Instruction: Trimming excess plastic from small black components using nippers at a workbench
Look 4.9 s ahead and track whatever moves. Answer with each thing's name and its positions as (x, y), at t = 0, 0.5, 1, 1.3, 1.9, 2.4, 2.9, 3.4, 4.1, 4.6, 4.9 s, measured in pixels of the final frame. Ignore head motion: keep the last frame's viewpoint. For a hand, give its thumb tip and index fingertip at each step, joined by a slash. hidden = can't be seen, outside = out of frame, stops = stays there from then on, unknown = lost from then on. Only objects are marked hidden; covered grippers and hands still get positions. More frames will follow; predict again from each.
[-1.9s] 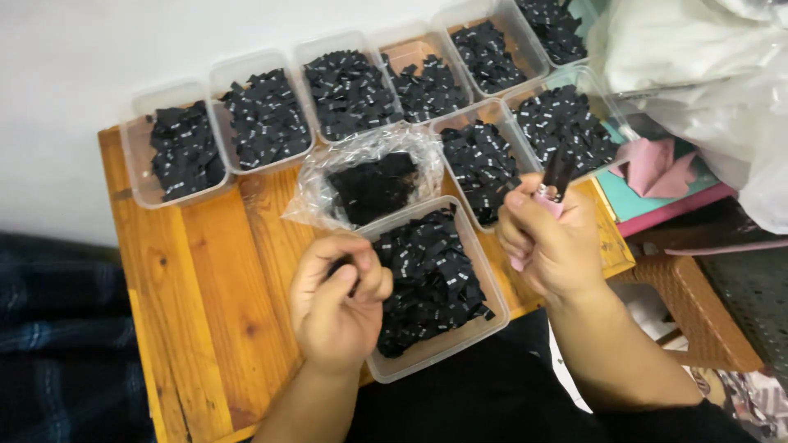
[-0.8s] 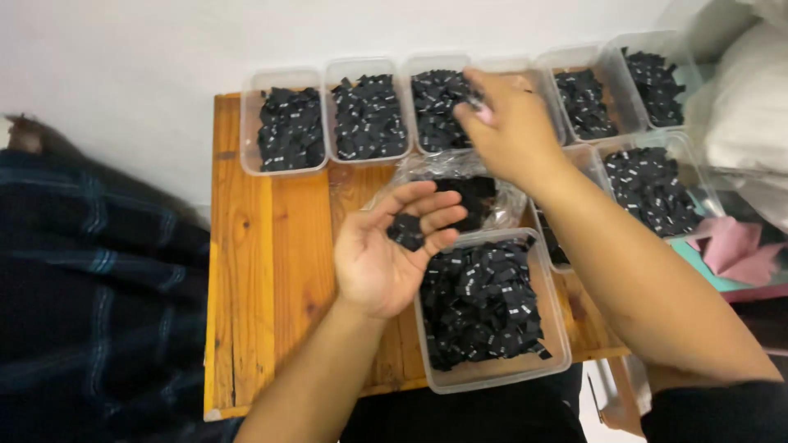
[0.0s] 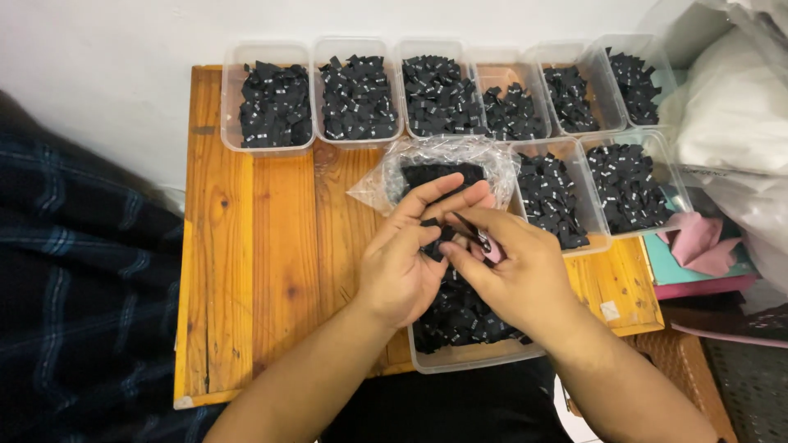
pink-handled thread nippers: (484, 241) (498, 236) (527, 232) (532, 233) (551, 226) (548, 231) (552, 233) (547, 239) (539, 251) stops
small black printed tag: (447, 233) (459, 232) (486, 231) (484, 233) (493, 231) (489, 235) (490, 239) (489, 246) (486, 241) (485, 245) (490, 253)
left hand: (436, 234)/(459, 182) (454, 233)/(464, 182) (473, 243)/(476, 227) (472, 237)/(475, 233) (469, 240)/(477, 231) (475, 240)/(475, 234) (477, 243)/(475, 239) (479, 246)/(477, 242) (481, 247)/(476, 242) (479, 243)/(475, 242) (487, 249)/(484, 250)
right hand: (447, 247)/(453, 216) (462, 236)/(465, 230) (482, 236)/(495, 227) (490, 234)/(499, 224) (507, 225)/(509, 223) (508, 229)/(504, 225) (506, 233)/(505, 230) (500, 240)/(505, 233) (499, 251)/(501, 245) (493, 258)/(495, 250) (496, 261)/(497, 255)

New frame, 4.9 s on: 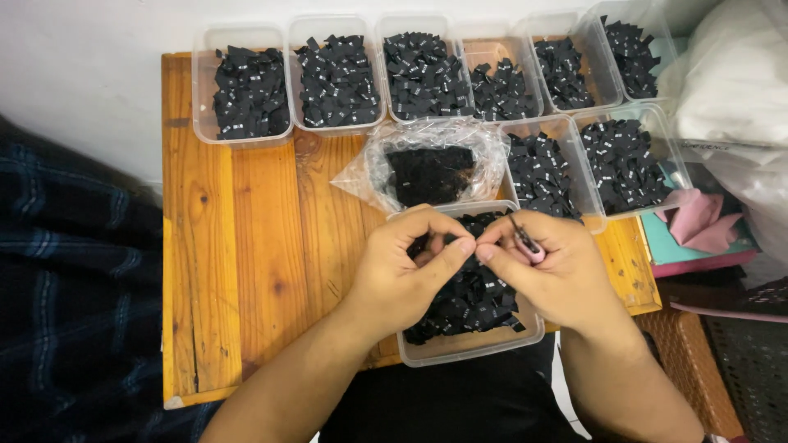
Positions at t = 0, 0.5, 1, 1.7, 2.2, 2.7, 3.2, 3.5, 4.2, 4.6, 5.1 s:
pink-handled thread nippers: (526, 241) (522, 244) (532, 231) (478, 256) (479, 255) (524, 246) (535, 237) (530, 240) (526, 250) (533, 250) (543, 245)
handful of small black tags: (417, 246) (410, 243) (414, 242) (417, 251) (419, 252) (417, 259) (419, 255) (412, 248) (420, 255) (432, 272) (428, 267)
small black printed tag: (475, 242) (476, 243) (467, 230) (459, 243) (462, 243) (482, 250) (484, 241) (459, 237) (474, 242) (456, 258) (453, 257)
left hand: (470, 239)/(468, 240) (467, 238)/(467, 231) (461, 233)/(461, 229) (448, 239)/(454, 246) (456, 241)/(460, 245) (472, 248)/(473, 243) (478, 249)/(478, 232) (462, 240)/(458, 236) (469, 246)/(468, 241) (476, 252)/(475, 252) (473, 251)/(471, 249)
right hand: (482, 250)/(483, 243) (475, 254)/(476, 239) (505, 231)/(489, 214) (475, 269)/(463, 259) (481, 255)/(459, 263) (491, 251)/(485, 236) (494, 242)/(490, 235) (489, 244)/(487, 224) (481, 258)/(483, 246) (484, 254)/(487, 245) (502, 247)/(497, 231)

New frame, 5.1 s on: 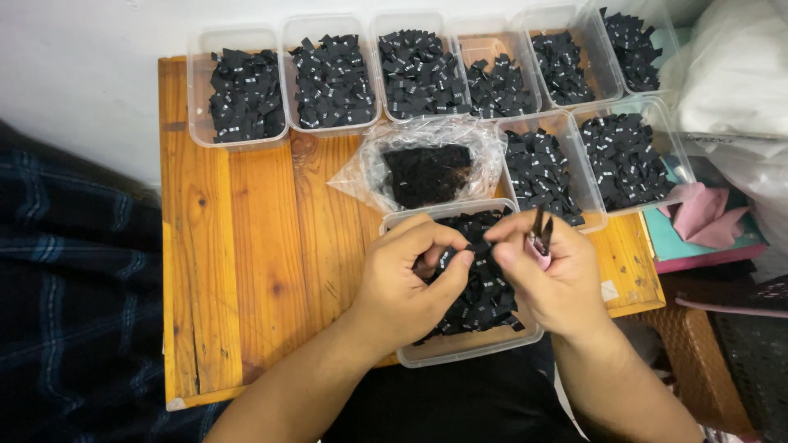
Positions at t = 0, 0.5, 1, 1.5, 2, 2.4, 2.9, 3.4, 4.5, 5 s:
pink-handled thread nippers: (539, 244) (517, 259) (504, 260) (504, 262) (503, 261) (503, 261) (502, 261) (503, 262) (504, 261) (515, 255)
small black printed tag: (447, 257) (444, 258) (446, 258) (445, 260) (445, 259) (445, 259) (446, 259) (446, 259) (446, 259) (473, 247)
right hand: (498, 246)/(493, 230) (498, 260)/(479, 237) (497, 258)/(477, 243) (495, 259)/(476, 246) (496, 258)/(474, 248) (495, 260)/(475, 247) (496, 260)/(477, 248) (495, 260)/(476, 248) (495, 258)/(476, 245) (477, 256)/(478, 248)

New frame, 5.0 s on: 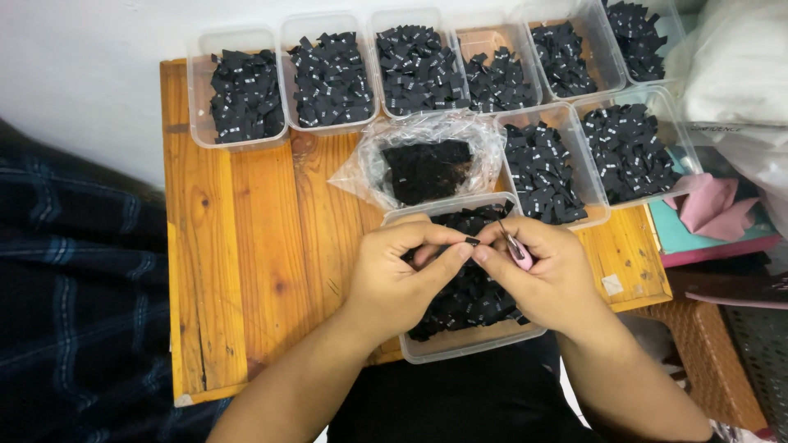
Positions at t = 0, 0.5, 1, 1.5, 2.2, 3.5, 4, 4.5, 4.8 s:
pink-handled thread nippers: (516, 249) (500, 138) (451, 68) (476, 212) (479, 239) (515, 214) (517, 216) (516, 218) (499, 220)
handful of small black tags: (411, 256) (381, 217) (383, 205) (414, 230) (413, 236) (402, 234) stops
small black printed tag: (473, 241) (465, 135) (428, 71) hidden hidden hidden hidden hidden hidden
small black printed tag: hidden hidden hidden hidden (427, 225) (458, 217) (462, 218) (457, 222) (459, 214)
left hand: (465, 246)/(466, 241) (390, 210)/(401, 179) (390, 194)/(399, 159) (424, 219)/(437, 171) (418, 224)/(445, 177) (449, 223)/(442, 206) (454, 226)/(453, 214) (457, 226)/(457, 214) (446, 217)/(453, 211)
right hand: (478, 250)/(479, 242) (469, 153)/(472, 143) (436, 72)/(427, 53) (439, 223)/(441, 187) (443, 240)/(438, 225) (479, 221)/(472, 208) (470, 220)/(471, 210) (470, 221)/(471, 213) (511, 216)/(474, 202)

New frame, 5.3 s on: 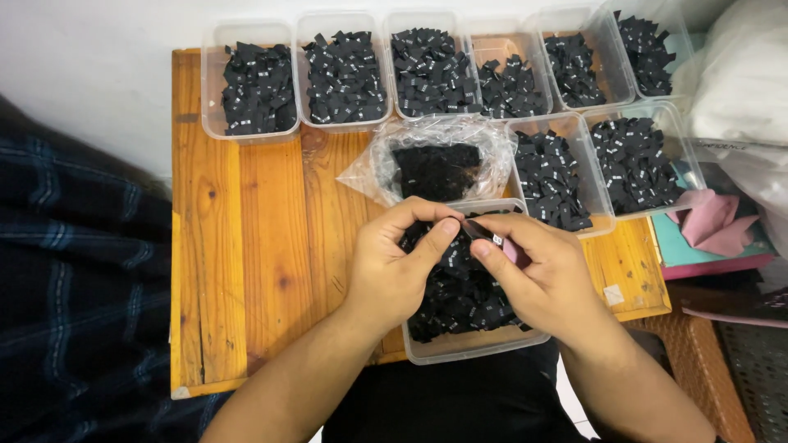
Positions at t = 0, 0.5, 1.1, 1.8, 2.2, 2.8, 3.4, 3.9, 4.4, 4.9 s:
pink-handled thread nippers: (496, 241) (495, 241) (495, 241) (519, 232) (531, 216) (617, 126) (688, 74) (556, 188) (515, 219) (513, 215)
handful of small black tags: (414, 236) (414, 237) (415, 238) (417, 245) (404, 227) (410, 230) (410, 231) (418, 238) (420, 242) (420, 259)
small black printed tag: (464, 221) (466, 222) (465, 224) (471, 229) (481, 215) (565, 122) hidden hidden hidden hidden
small black printed tag: hidden hidden hidden hidden hidden hidden hidden (442, 217) (459, 222) (450, 224)
left hand: (455, 218)/(461, 216) (458, 224)/(464, 220) (459, 223)/(464, 219) (469, 230)/(473, 214) (425, 216)/(442, 192) (423, 208)/(436, 180) (433, 215)/(444, 200) (443, 229)/(459, 201) (457, 236)/(467, 200) (433, 243)/(463, 202)
right hand: (478, 242)/(471, 226) (476, 238)/(466, 228) (478, 238)/(466, 229) (476, 234)/(475, 218) (488, 217)/(488, 214) (574, 124)/(576, 131) (669, 79)/(667, 87) (513, 184)/(503, 180) (474, 224)/(464, 211) (469, 222)/(473, 223)

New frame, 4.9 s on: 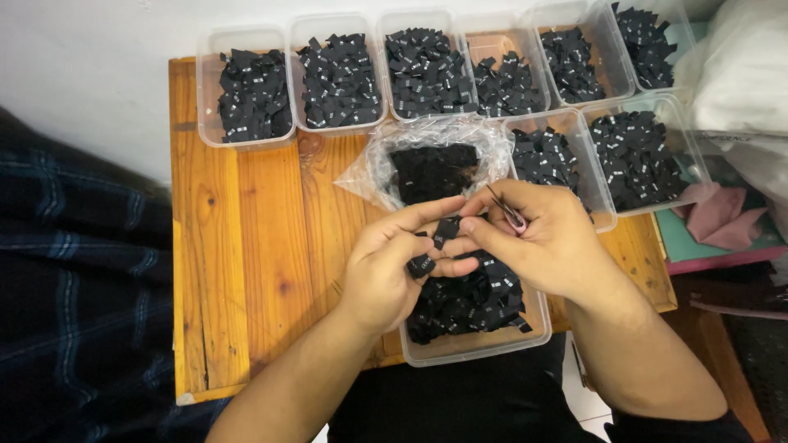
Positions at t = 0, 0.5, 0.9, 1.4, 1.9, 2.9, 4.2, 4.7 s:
pink-handled thread nippers: (512, 215) (520, 208) (518, 204) (683, 138) (660, 161) (538, 242) stops
small black printed tag: (449, 226) (460, 217) (461, 211) (633, 133) hidden hidden hidden hidden
small black printed tag: (441, 237) (441, 233) (443, 231) (441, 221) (443, 216) (482, 253) (479, 246) (476, 241)
left hand: (432, 246)/(462, 204) (433, 254)/(464, 204) (441, 238)/(465, 206) (442, 226)/(460, 206) (444, 226)/(462, 225) (474, 260)/(475, 267) (472, 253)/(473, 251) (462, 248)/(462, 234)
right hand: (469, 223)/(472, 225) (480, 211)/(475, 209) (479, 205)/(474, 205) (640, 133)/(636, 138) (627, 165)/(631, 179) (486, 251)/(476, 232) (484, 251)/(486, 240) (482, 243)/(485, 234)

